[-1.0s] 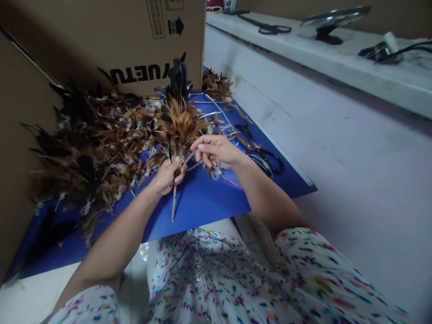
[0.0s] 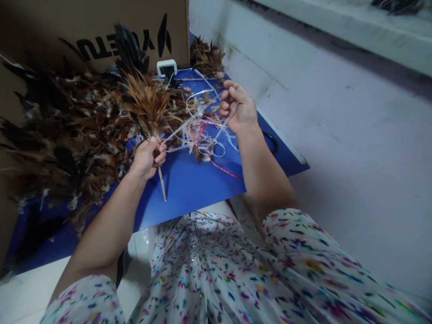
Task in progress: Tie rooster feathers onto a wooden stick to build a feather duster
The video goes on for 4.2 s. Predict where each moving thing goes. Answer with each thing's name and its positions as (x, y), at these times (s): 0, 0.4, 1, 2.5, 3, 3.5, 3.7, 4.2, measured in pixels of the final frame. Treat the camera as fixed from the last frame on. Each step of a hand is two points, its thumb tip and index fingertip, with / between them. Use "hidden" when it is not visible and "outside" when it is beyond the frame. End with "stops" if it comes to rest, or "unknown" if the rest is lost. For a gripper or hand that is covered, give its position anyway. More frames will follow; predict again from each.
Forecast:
feather duster on wooden stick: (146, 106) (149, 105) (142, 107) (164, 112) (166, 115) (182, 115) (189, 116) (208, 145)
white plastic string: (189, 121) (199, 114) (195, 123) (174, 145) (177, 146) (180, 154) (182, 153) (177, 142)
left hand: (160, 134)/(160, 142) (157, 133)/(157, 140) (155, 130)/(154, 139) (171, 140)/(169, 148) (170, 143)/(169, 150) unknown
right hand: (229, 79)/(224, 85) (242, 81)/(239, 79) (233, 95)/(230, 98) (177, 141)/(177, 141) (183, 143)/(184, 143) (183, 154)/(187, 154) (186, 148)/(188, 147) (168, 128)/(176, 131)

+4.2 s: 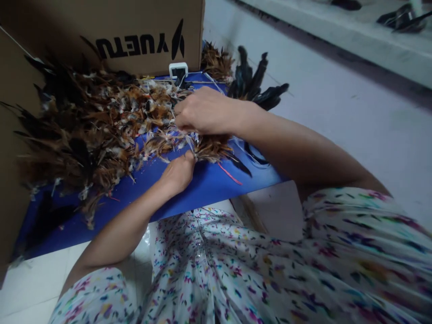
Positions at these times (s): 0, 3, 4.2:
feather duster on wooden stick: (216, 144) (186, 110) (198, 112)
white plastic string: (188, 140) (177, 144) (182, 147)
left hand: (194, 162)/(193, 164) (174, 140)/(173, 148) (173, 150)/(175, 149)
right hand: (181, 125)/(187, 128) (178, 142)/(179, 147) (186, 146)/(184, 150)

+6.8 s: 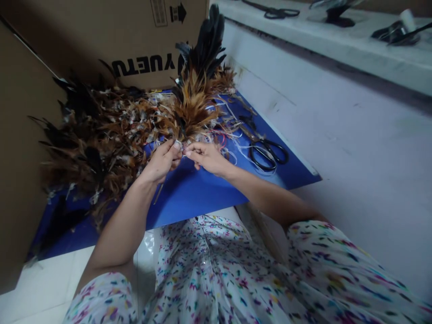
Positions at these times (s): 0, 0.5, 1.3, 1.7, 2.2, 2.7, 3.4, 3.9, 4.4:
feather duster on wooden stick: (190, 108) (198, 113) (207, 117) (218, 144) (217, 136) (186, 111) (185, 111) (195, 115) (198, 116)
white plastic string: (183, 149) (184, 149) (188, 150) (186, 138) (187, 134) (182, 146) (180, 146) (183, 148) (184, 150)
left hand: (186, 143)/(176, 151) (183, 146)/(179, 153) (180, 155)/(182, 154) (188, 156)/(190, 150) (186, 159)/(189, 153) (185, 142)/(177, 150) (183, 143)/(175, 149) (182, 145)/(180, 152) (180, 149)/(182, 152)
right hand: (185, 152)/(185, 156) (186, 148)/(187, 153) (193, 148)/(197, 156) (182, 131)/(193, 128) (181, 118)/(184, 114) (193, 158)/(188, 149) (182, 150)/(185, 152) (185, 147)/(190, 154) unknown

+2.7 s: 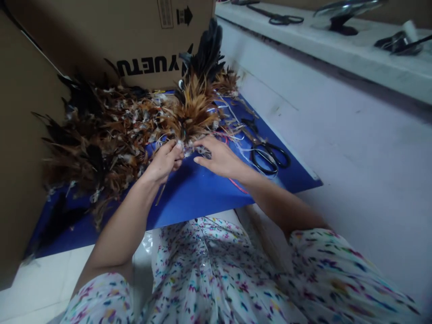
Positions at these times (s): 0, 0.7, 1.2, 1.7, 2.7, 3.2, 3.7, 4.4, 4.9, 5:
feather duster on wooden stick: (190, 112) (189, 112) (198, 116) (201, 118) (199, 124) (204, 122) (208, 123) (201, 130) stops
white plastic string: (185, 147) (183, 147) (185, 149) (186, 151) (188, 154) (188, 152) (190, 154) (193, 156) (192, 160) (192, 161)
left hand: (188, 143)/(179, 150) (186, 144)/(177, 149) (185, 146)/(182, 153) (182, 150)/(183, 153) (185, 153)/(186, 161) (186, 152)/(185, 156) (186, 151)/(184, 157) (190, 156)/(193, 158) stops
right hand: (195, 160)/(191, 150) (184, 150)/(187, 153) (187, 148)/(192, 155) unknown

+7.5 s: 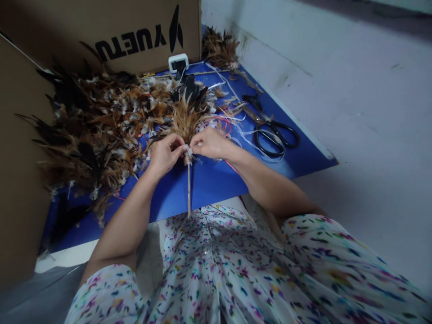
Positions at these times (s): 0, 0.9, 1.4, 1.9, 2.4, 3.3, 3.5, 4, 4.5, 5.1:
right hand: (191, 149)/(190, 151) (188, 148)/(186, 150) (198, 138)/(191, 144) (200, 144)/(192, 142) (191, 144)/(185, 147) (189, 148)/(187, 150) (188, 149)/(184, 152) (187, 153)/(183, 156) (190, 146)/(187, 144) (193, 147)/(187, 147)

